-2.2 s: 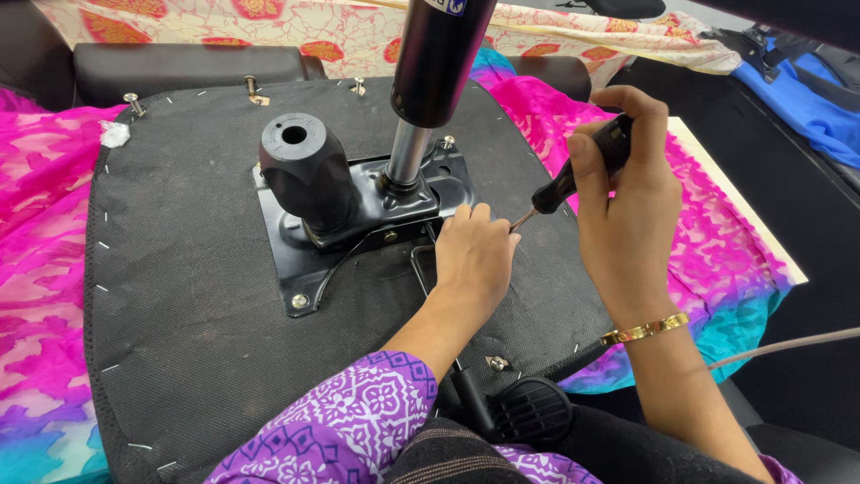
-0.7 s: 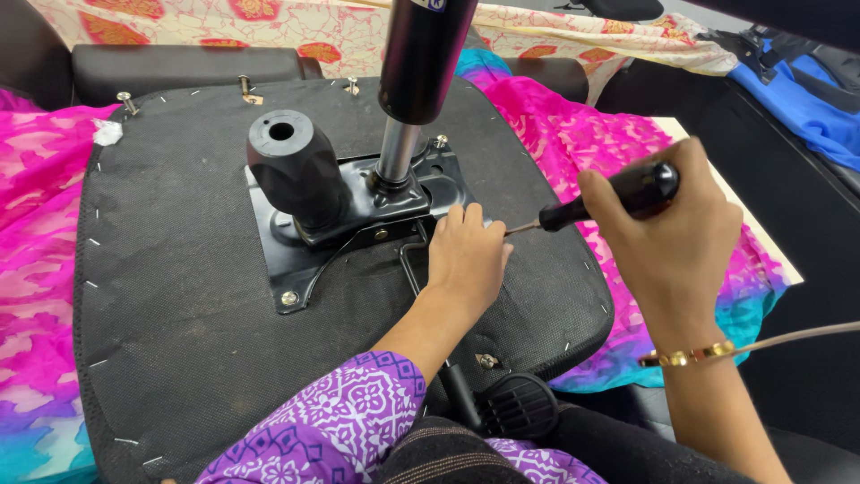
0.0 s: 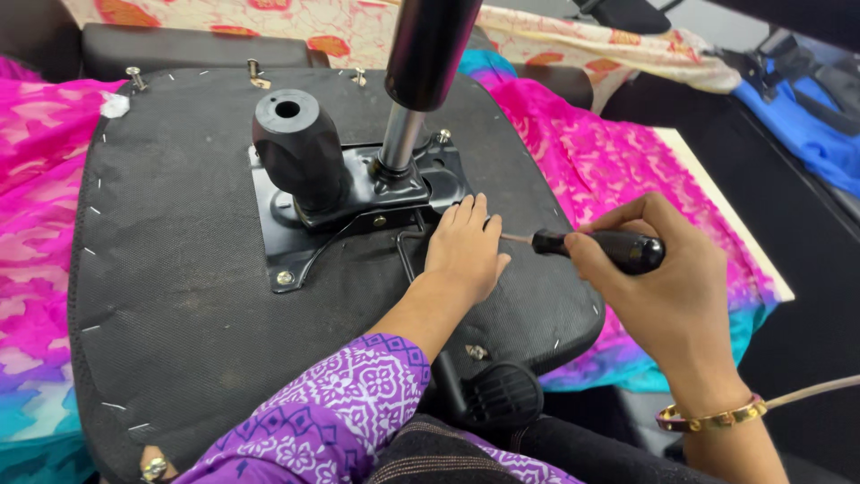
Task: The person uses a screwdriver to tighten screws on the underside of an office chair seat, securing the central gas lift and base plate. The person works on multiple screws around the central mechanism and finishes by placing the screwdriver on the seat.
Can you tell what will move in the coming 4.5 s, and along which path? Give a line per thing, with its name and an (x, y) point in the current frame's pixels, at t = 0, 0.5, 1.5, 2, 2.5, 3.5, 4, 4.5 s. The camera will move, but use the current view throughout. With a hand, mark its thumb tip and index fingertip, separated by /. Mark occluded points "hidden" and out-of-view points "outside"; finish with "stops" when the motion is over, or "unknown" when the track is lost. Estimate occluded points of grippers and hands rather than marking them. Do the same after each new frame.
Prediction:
black-handled screwdriver: (580, 246) (592, 250) (561, 301) (535, 252) (536, 255) (537, 251) (532, 254) (528, 252)
left hand: (504, 261)/(493, 213) (510, 284)/(496, 234) (450, 223)/(464, 235) (424, 405)/(405, 343) (345, 298)/(318, 258) (211, 147)/(195, 128) (244, 134)/(227, 117) (288, 122)/(278, 105)
right hand: (574, 241)/(596, 236) (578, 252)/(593, 239) (575, 342)/(565, 309) (544, 286)/(552, 262) (543, 291)/(552, 266) (545, 287)/(554, 264) (541, 289)/(550, 263) (536, 289)/(547, 262)

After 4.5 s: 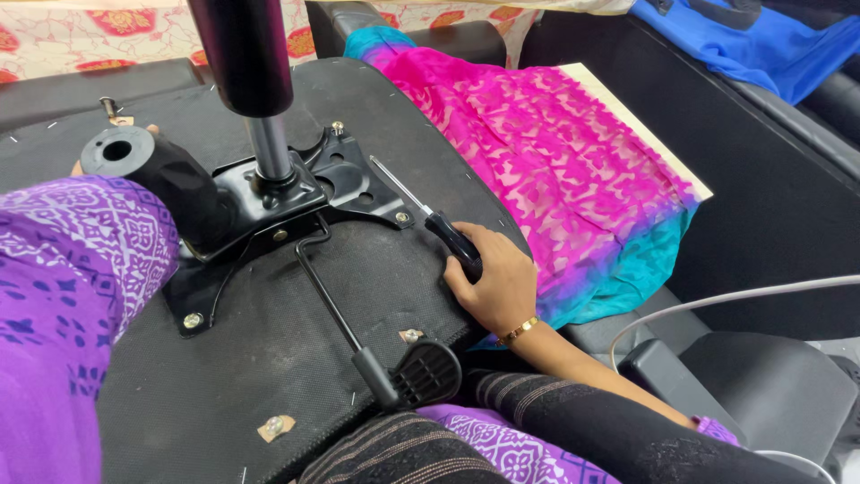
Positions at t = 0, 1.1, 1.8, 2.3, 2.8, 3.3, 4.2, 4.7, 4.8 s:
black-handled screwdriver: (435, 223) (428, 222) (433, 227) (431, 225) (430, 182) (408, 167) (416, 199) (425, 240) (425, 240)
dark metal bolt: (107, 108) (109, 111) hidden hidden hidden hidden hidden (180, 310) (180, 310)
left hand: (173, 152)/(158, 137) (177, 152)/(171, 137) (158, 161)/(154, 148) (146, 156)/(140, 145) (153, 261)/(125, 239) (163, 231)/(138, 199) (126, 191)/(120, 161) (82, 364)/outside (36, 430)/outside
right hand: (452, 257)/(456, 228) (448, 258)/(451, 229) (452, 260)/(454, 229) (453, 261)/(454, 231) (442, 220)/(464, 195) (429, 173)/(453, 151) (435, 231)/(448, 197) (462, 175)/(480, 156) (486, 193)/(512, 166)

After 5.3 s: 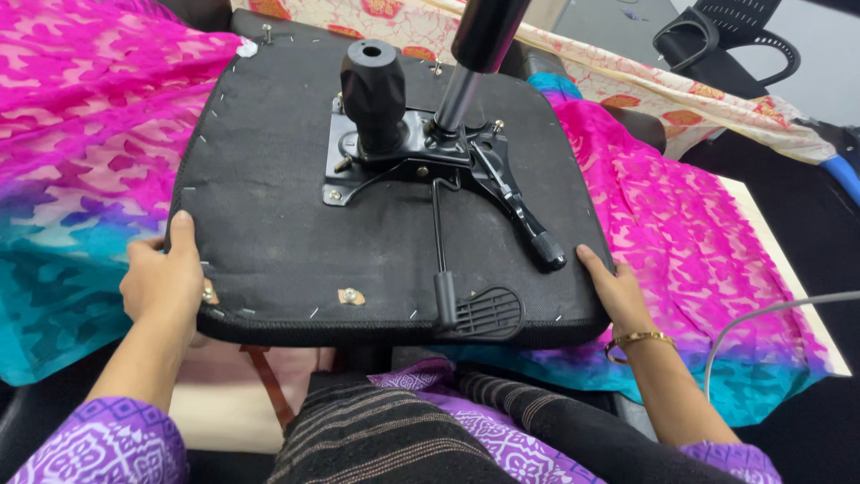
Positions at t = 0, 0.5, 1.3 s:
left hand: (187, 218)/(168, 249) (178, 207)/(165, 233) (137, 222)/(90, 232)
right hand: (582, 252)/(601, 262) (590, 254)/(580, 279) (580, 275)/(560, 287)

